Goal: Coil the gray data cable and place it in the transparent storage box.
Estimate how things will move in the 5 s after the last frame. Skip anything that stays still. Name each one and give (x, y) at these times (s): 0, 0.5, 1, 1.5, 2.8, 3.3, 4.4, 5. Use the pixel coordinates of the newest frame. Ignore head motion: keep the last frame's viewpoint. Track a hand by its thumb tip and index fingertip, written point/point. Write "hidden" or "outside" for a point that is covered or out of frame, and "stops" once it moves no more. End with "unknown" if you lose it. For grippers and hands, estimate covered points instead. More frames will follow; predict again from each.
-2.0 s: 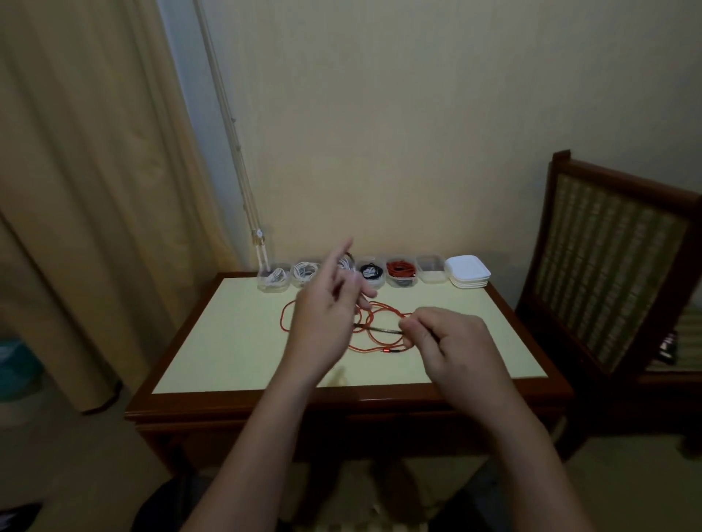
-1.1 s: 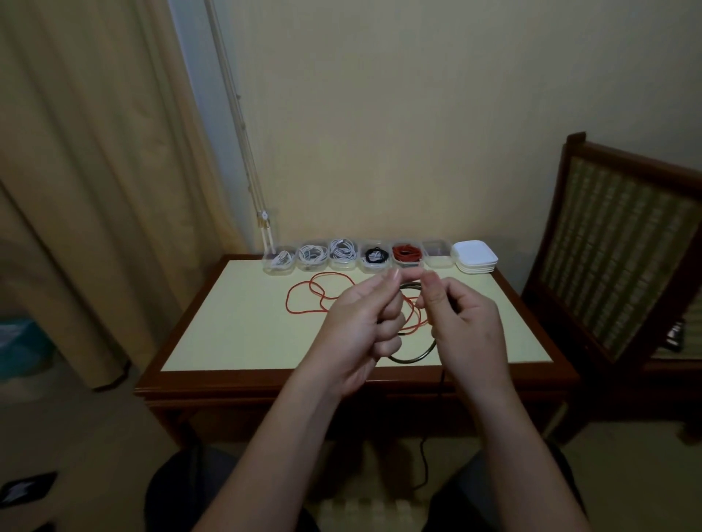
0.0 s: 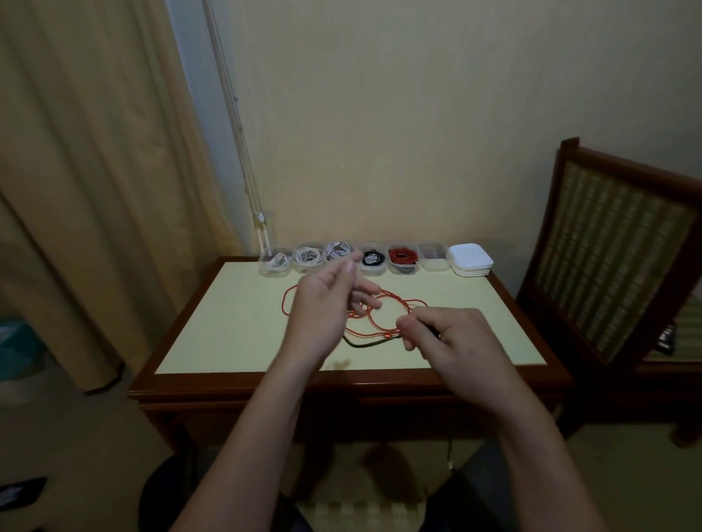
gray data cable: (371, 341) (404, 319) (408, 316) (373, 297) (400, 331) (406, 328) (362, 301) (378, 321)
left hand: (347, 265)/(361, 253) (386, 262)/(422, 267) (388, 260)/(419, 266) (346, 258)/(363, 250) (397, 277)/(423, 284) (395, 275)/(423, 279) (332, 259)/(350, 253) (357, 284)/(370, 283)
right hand: (400, 317)/(411, 349) (430, 273)/(418, 310) (438, 270)/(432, 323) (427, 280)/(416, 305) (418, 281)/(416, 296) (428, 278)/(396, 281) (418, 323)/(414, 316) (396, 317)/(374, 308)

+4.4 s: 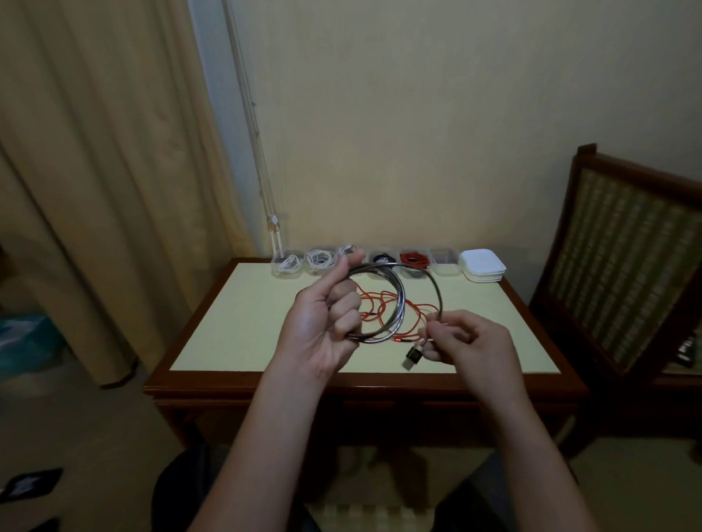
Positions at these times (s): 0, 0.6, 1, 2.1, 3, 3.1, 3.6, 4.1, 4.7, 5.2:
gray data cable: (376, 304) (391, 324) (386, 326) (366, 312) (388, 329) (391, 331) (384, 316) (396, 315) (381, 312) (395, 331)
left hand: (348, 262)/(366, 257) (371, 287)/(384, 287) (369, 289)/(382, 288) (341, 279)/(349, 267) (372, 300)/(386, 305) (378, 300)/(391, 305) (370, 278)/(377, 273) (377, 283)/(386, 272) (357, 285)/(363, 282) (383, 294)/(391, 296)
right hand: (431, 327)/(427, 321) (409, 321)/(387, 311) (399, 339)/(387, 331) (412, 325)/(406, 320) (411, 318)/(388, 322) (405, 322)/(389, 332) (448, 317)/(443, 324) (427, 324)/(416, 321) (397, 312)/(377, 311) (401, 334)/(394, 342)

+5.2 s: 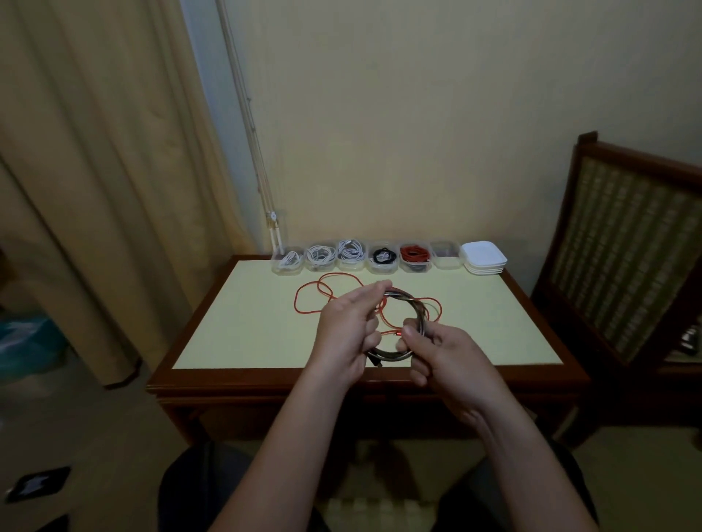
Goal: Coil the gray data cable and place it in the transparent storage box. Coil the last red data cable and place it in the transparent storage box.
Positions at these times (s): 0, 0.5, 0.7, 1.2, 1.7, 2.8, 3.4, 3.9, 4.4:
gray data cable: (396, 325) (381, 320) (380, 314) (396, 323) (414, 334) (433, 298) (456, 245) (444, 254) (445, 256)
left hand: (383, 288)/(391, 290) (357, 278)/(367, 277) (354, 275)/(367, 272) (369, 288)/(389, 293) (399, 332)/(403, 342) (383, 317)/(358, 295) (383, 317)/(360, 303) (382, 316)/(360, 303) (374, 308)/(359, 293)
right hand: (402, 327)/(396, 336) (416, 331)/(399, 341) (415, 331)/(403, 322) (427, 324)/(422, 311) (441, 343)/(440, 328) (447, 295)/(446, 293) (462, 238)/(462, 233) (451, 251)/(449, 252) (410, 303)/(412, 292)

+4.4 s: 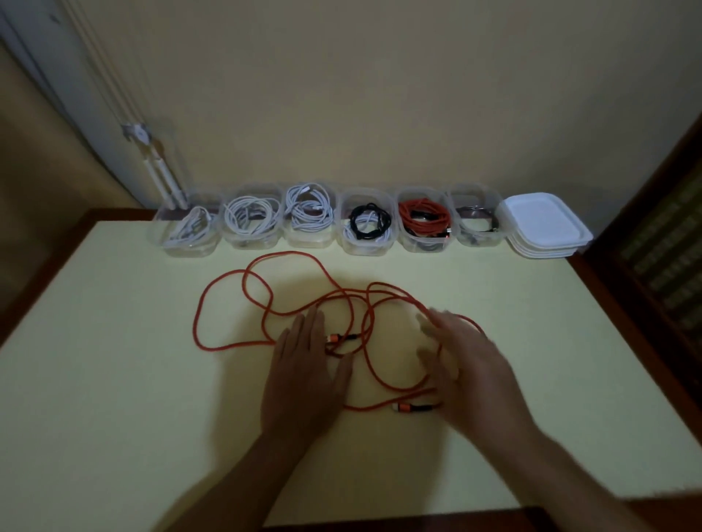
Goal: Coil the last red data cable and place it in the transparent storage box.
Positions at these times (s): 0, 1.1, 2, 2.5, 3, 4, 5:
long red data cable: (338, 322) outside hidden hidden hidden hidden hidden
left hand: (349, 353)/(320, 310) outside unknown
right hand: (426, 351)/(429, 320) outside unknown

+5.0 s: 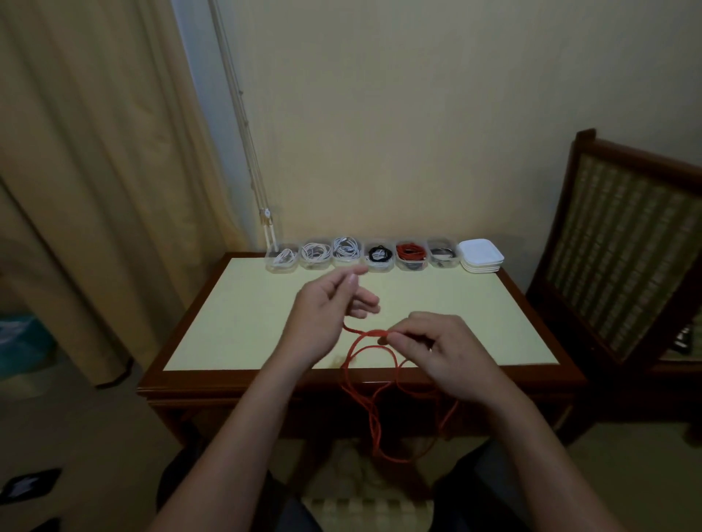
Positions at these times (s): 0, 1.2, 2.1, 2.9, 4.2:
long red data cable: (378, 362) (395, 328) (398, 336) (398, 332) (317, 274)
left hand: (349, 278)/(367, 271) (358, 280)/(374, 277) (387, 298)/(393, 283) (374, 284)/(389, 287) (268, 258)/(284, 239)
right hand: (389, 337)/(380, 341) (436, 302)/(434, 307) (403, 302)/(400, 315) (408, 299)/(414, 331) (423, 327)/(421, 334)

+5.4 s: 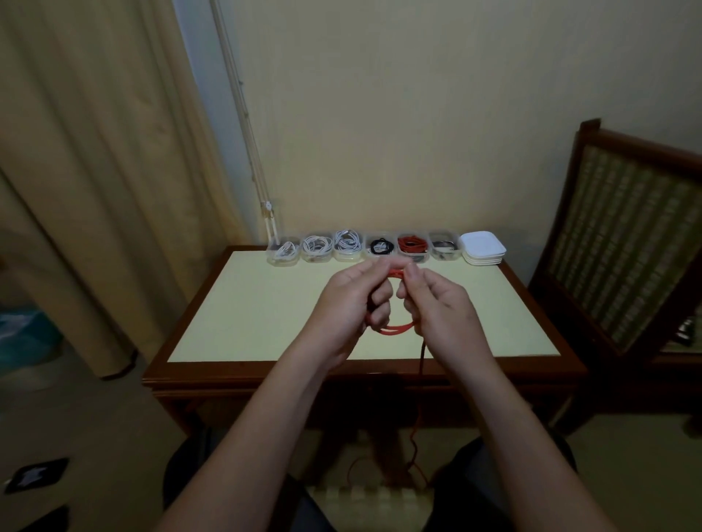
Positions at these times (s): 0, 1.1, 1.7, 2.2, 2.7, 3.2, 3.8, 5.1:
long red data cable: (395, 304) (347, 290) (386, 302) (391, 301) (401, 306) (330, 263) (386, 308) (399, 316)
left hand: (385, 260)/(408, 266) (302, 240)/(315, 229) (387, 258)/(408, 264) (381, 246)/(401, 252) (393, 252)/(415, 256) (306, 233)/(320, 218) (377, 270)/(386, 257) (391, 268)/(411, 268)
right hand: (410, 264)/(401, 300) (419, 317)/(415, 328) (405, 261)/(404, 280) (408, 261)/(392, 281) (421, 258)/(402, 284) (445, 296)/(446, 303) (413, 281)/(417, 313) (410, 268)/(398, 299)

